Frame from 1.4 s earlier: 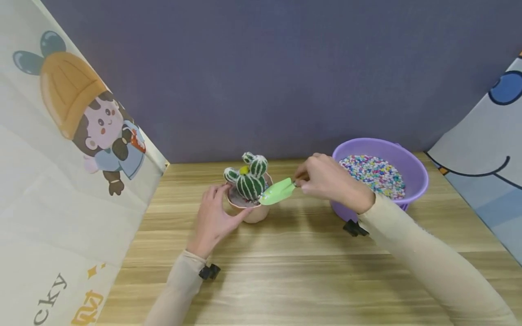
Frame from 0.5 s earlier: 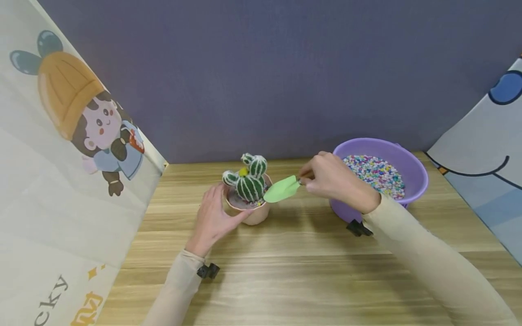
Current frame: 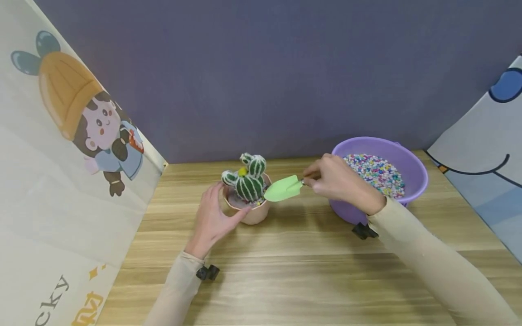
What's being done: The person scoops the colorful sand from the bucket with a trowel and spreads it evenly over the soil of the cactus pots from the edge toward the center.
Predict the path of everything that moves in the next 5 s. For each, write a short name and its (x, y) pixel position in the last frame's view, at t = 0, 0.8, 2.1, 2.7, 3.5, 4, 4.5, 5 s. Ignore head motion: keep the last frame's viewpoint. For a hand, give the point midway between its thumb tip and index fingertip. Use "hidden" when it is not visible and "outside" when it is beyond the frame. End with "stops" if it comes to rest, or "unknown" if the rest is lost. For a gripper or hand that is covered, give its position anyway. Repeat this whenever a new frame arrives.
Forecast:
green trowel with wooden handle: (290, 187) (302, 176) (351, 174) (369, 172) (378, 177) (379, 179) (382, 176) (387, 175)
left hand: (238, 195) (241, 187) (311, 198) (337, 192) (351, 193) stops
right hand: (306, 180) (322, 170) (376, 173) (395, 171) (397, 175) (399, 177) (408, 177) (415, 176)

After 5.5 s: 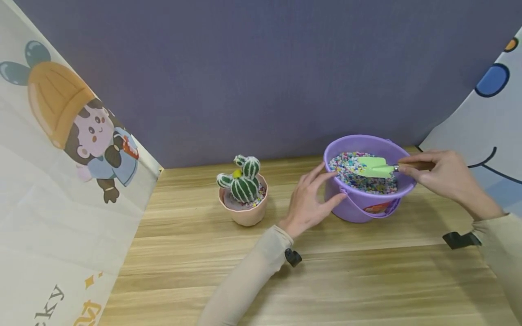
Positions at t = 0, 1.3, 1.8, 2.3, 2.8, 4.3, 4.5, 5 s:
green trowel with wooden handle: (378, 168) (358, 170) (343, 172) (329, 174) (312, 181) (282, 191) stops
left hand: (345, 184) (309, 193) (293, 194) (266, 199) (242, 206) (230, 203) (230, 205) (233, 201)
right hand: (405, 166) (382, 167) (367, 169) (354, 170) (334, 177) (300, 184) stops

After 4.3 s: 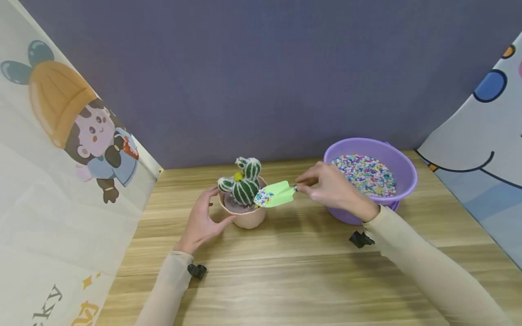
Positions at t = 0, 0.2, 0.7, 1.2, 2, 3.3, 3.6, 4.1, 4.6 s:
left hand: (229, 204) (230, 206) (233, 202) (236, 205) (239, 204) (243, 205) (242, 204) (239, 205) (237, 201)

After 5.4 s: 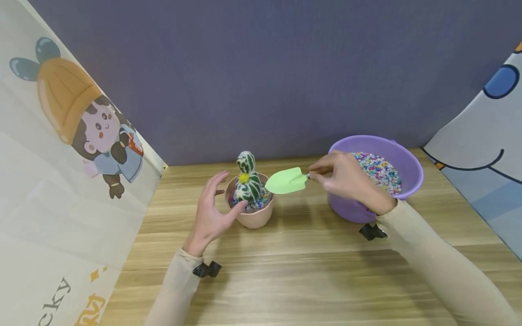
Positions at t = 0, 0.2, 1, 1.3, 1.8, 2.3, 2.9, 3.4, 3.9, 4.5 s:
green trowel with wooden handle: (294, 180) (296, 176) (311, 165) (320, 163) (339, 158) (352, 157) (361, 159) (368, 162) (367, 168) (365, 171)
left hand: (238, 187) (239, 183) (260, 173) (271, 173) (294, 174) (311, 177) (324, 176) (334, 171) (340, 172) (340, 171)
right hand: (312, 173) (315, 170) (333, 160) (342, 158) (363, 153) (376, 154) (386, 158) (394, 161) (390, 166) (389, 168)

